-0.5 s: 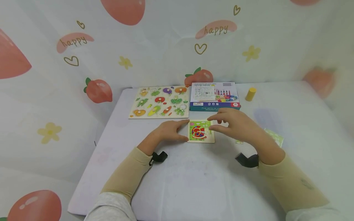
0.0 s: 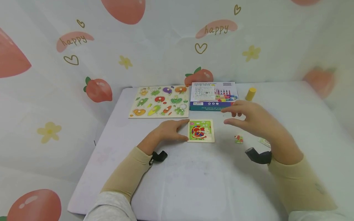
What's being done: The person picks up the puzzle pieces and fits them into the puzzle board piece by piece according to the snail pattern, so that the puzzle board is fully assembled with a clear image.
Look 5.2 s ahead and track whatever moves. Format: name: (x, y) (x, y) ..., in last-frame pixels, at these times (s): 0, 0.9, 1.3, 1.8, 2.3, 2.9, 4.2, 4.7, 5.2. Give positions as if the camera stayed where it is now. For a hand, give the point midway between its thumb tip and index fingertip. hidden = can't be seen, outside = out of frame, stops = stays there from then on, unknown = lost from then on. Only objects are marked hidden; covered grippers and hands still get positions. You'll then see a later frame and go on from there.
small red and green jigsaw piece: (239, 139) (239, 139) (239, 139) (238, 139) (238, 139) (236, 128) (225, 121) (211, 129) (208, 134)
right hand: (222, 119) (240, 125) (240, 132) (238, 141) (240, 141) (237, 132) (225, 123) (211, 131) (208, 136)

